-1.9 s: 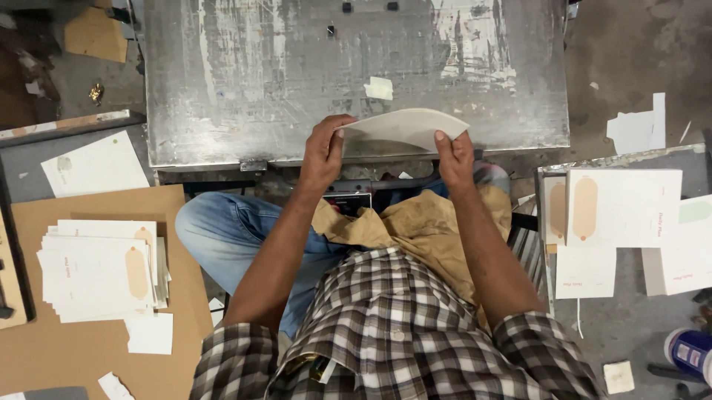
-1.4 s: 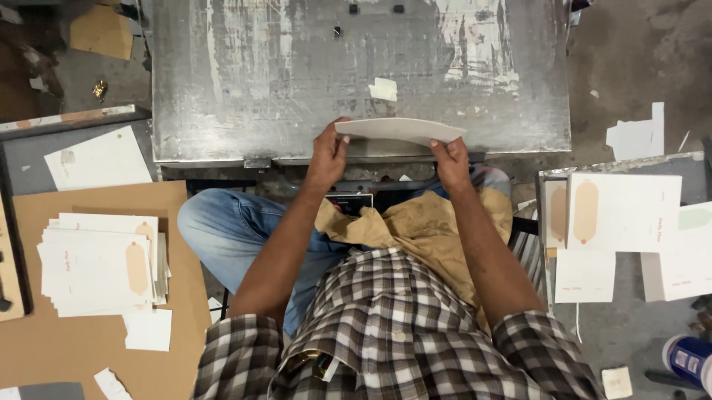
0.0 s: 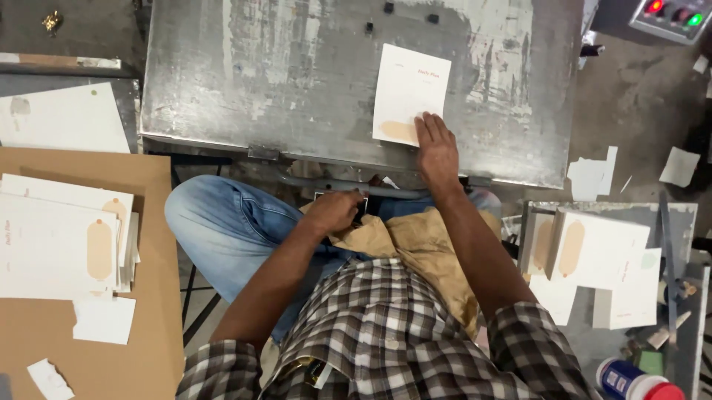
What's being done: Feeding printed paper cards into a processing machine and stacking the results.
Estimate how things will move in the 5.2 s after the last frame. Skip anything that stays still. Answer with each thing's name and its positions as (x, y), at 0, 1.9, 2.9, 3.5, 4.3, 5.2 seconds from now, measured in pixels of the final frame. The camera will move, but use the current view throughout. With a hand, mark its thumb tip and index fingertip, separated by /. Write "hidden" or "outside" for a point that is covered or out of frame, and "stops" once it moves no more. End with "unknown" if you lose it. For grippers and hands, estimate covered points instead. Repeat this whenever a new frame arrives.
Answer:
white printed card with tan label: (411, 94) (408, 78) hidden hidden (446, 48) (73, 120)
white printed card with tan label: (601, 250) (601, 250) (601, 250) (626, 259) (624, 254) (419, 79)
left hand: (353, 209)/(361, 198) (345, 230)/(348, 225) (340, 218)/(345, 198) (323, 219)/(328, 198) (425, 107)/(427, 67) (81, 173)/(93, 159)
right hand: (428, 143)/(420, 116) (396, 78)/(418, 55) (573, 264)/(612, 259) (589, 271)/(609, 258) (613, 269)/(611, 261) (432, 128)/(420, 110)

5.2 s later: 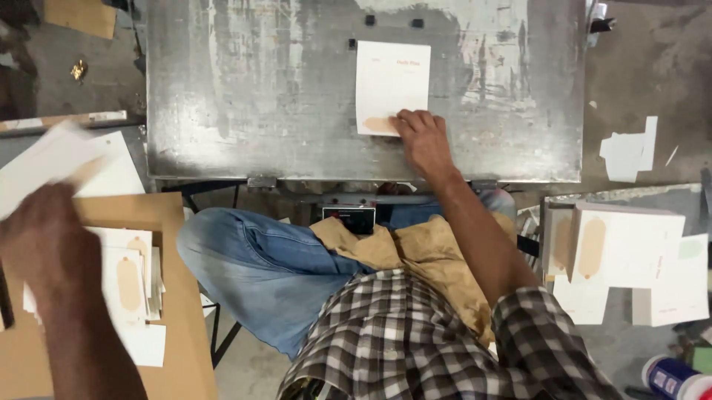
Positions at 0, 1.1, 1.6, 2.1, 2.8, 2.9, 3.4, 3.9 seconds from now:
white printed card with tan label: (50, 172) hidden hidden hidden (89, 294) stops
white printed card with tan label: (393, 89) hidden hidden hidden (396, 44) (392, 60) (336, 100) (52, 267)
white printed card with tan label: (626, 249) (626, 249) (634, 233) (622, 235) (638, 236) (639, 237) (466, 98) (381, 69)
right hand: (409, 136)/(394, 119) (527, 180)/(552, 160) (570, 247)/(605, 231) (570, 247)/(593, 234) (612, 250)/(612, 239) (616, 250)/(613, 240) (475, 151)/(466, 134) (399, 115)/(385, 104)

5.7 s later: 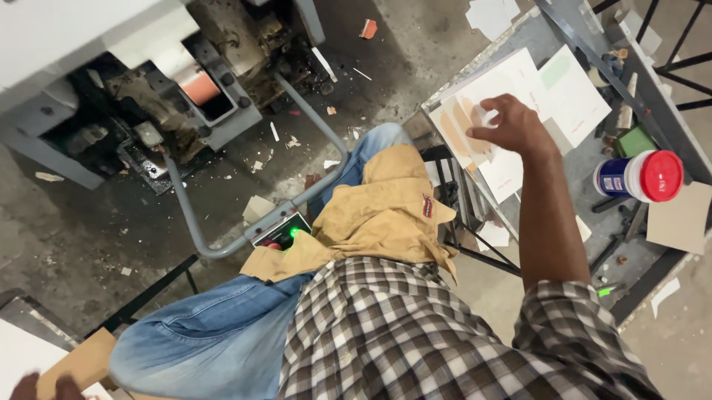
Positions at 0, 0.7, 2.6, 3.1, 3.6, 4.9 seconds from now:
white printed card with tan label: hidden (142, 80) hidden hidden hidden outside
white printed card with tan label: (503, 97) (511, 89) hidden hidden hidden (131, 152)
white printed card with tan label: hidden hidden (505, 96) (510, 86) (509, 91) (240, 72)
right hand: (472, 136)/(484, 108) (515, 108)/(513, 100) (347, 103)/(348, 81) (472, 134)/(496, 98) (476, 135)/(489, 106) (313, 109)/(292, 99)

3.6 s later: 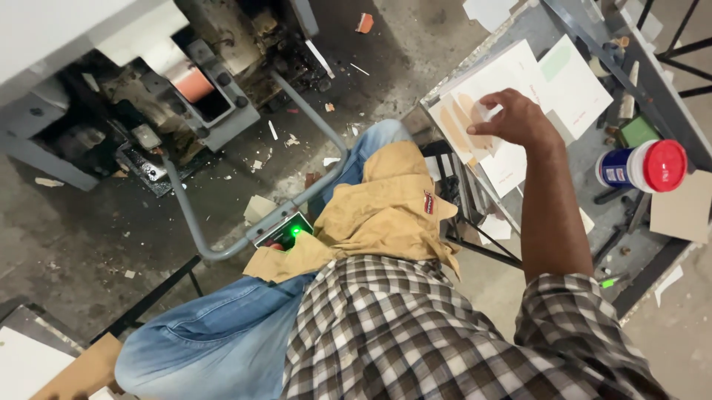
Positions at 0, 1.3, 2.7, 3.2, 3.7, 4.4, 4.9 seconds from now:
white printed card with tan label: hidden (110, 160) hidden hidden hidden outside outside
white printed card with tan label: (504, 89) (234, 72) hidden hidden hidden (106, 63) (144, 134)
white printed card with tan label: hidden (495, 92) (495, 92) (504, 79) (501, 82) (498, 86) (241, 71)
left hand: (91, 386)/(73, 376) (195, 183)/(196, 173) unknown
right hand: (472, 133)/(485, 103) (306, 108)/(285, 99) (377, 108)/(383, 78) (469, 128)/(487, 97) (483, 122)/(486, 102) (513, 98)/(510, 88) (297, 97)/(277, 84)

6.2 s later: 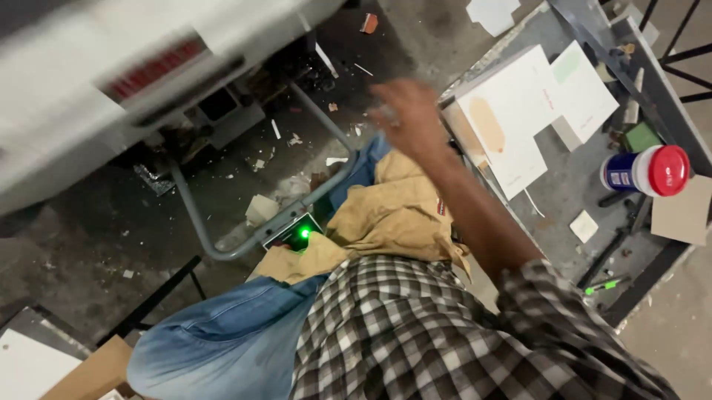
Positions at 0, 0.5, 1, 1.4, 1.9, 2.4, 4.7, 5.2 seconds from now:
white printed card with tan label: hidden hidden hidden hidden (185, 84) (120, 179) hidden outside
white printed card with tan label: (510, 104) (514, 96) (514, 103) (513, 107) (522, 94) (245, 95) hidden hidden
white printed card with tan label: hidden hidden hidden hidden hidden (484, 113) (515, 100) (511, 105)
right hand: (370, 115)/(373, 88) (479, 140)/(497, 112) (485, 144)/(491, 126) (504, 130)/(499, 124) (525, 123)/(520, 114) (294, 129)/(275, 117) (476, 142)/(488, 120) (498, 129)/(493, 126)

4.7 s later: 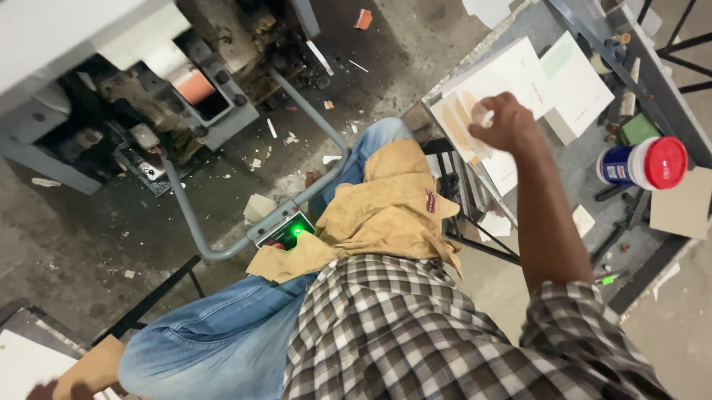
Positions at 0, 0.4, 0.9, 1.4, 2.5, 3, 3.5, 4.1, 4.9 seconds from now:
white printed card with tan label: hidden hidden (159, 100) (42, 242) hidden hidden hidden outside outside
white printed card with tan label: (506, 87) (503, 92) (480, 56) (172, 112) hidden hidden hidden hidden (115, 168)
white printed card with tan label: hidden hidden hidden (489, 79) (489, 79) (489, 79) (504, 87) (501, 79) (212, 92)
left hand: (92, 366)/(77, 355) (147, 131)/(137, 119) (220, 143)/(216, 120) (142, 256)/(142, 247) unknown
right hand: (472, 131)/(484, 109) (495, 118)/(490, 114) (501, 88)/(491, 77) (252, 135)/(230, 126) (227, 105)/(210, 70) (460, 125)/(482, 102) (477, 124)/(490, 101) (495, 102)/(491, 97) (265, 124)/(248, 117)

